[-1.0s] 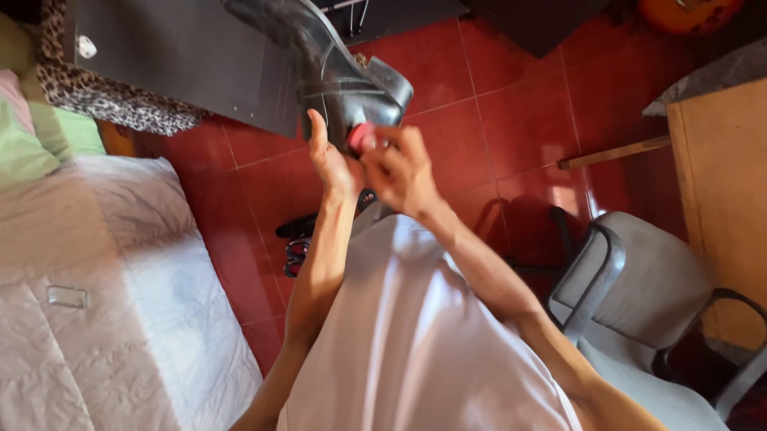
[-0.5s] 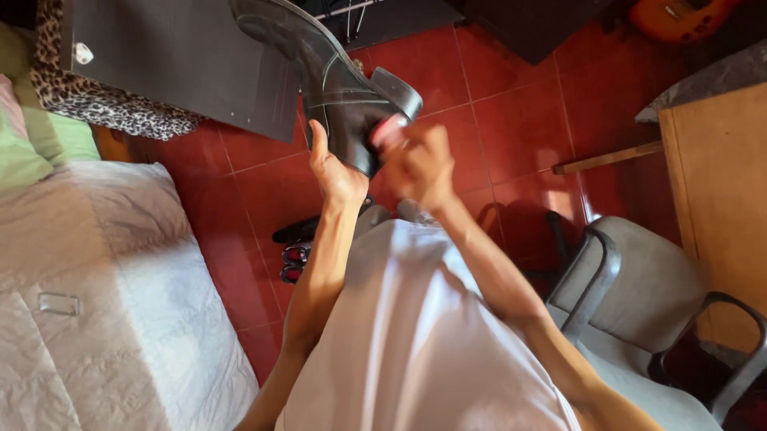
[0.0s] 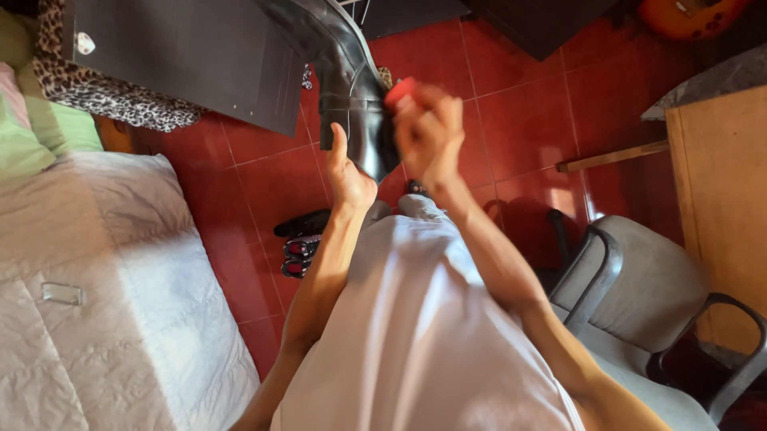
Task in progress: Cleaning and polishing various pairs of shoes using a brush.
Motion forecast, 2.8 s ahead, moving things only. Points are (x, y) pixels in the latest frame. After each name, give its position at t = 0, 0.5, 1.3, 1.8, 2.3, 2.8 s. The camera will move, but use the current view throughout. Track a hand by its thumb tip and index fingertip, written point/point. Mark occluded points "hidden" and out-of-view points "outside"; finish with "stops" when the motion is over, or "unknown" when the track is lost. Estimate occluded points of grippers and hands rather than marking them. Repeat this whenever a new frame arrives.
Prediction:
black leather ankle boot: (348, 81) (353, 78) (326, 97) (311, 80) (358, 115) (373, 125)
red shoe brush: (400, 96) (362, 132) (406, 108) (414, 167) (391, 120) (399, 29)
left hand: (331, 126)/(353, 109) (336, 129)/(354, 111) (304, 130)/(315, 111) (274, 108)/(287, 87) (319, 137)/(334, 119) (344, 151)/(358, 140)
right hand: (406, 110)/(405, 99) (372, 141)/(374, 142) (408, 123)/(409, 119) (413, 176)/(413, 162) (404, 133)/(394, 122) (414, 49)/(404, 29)

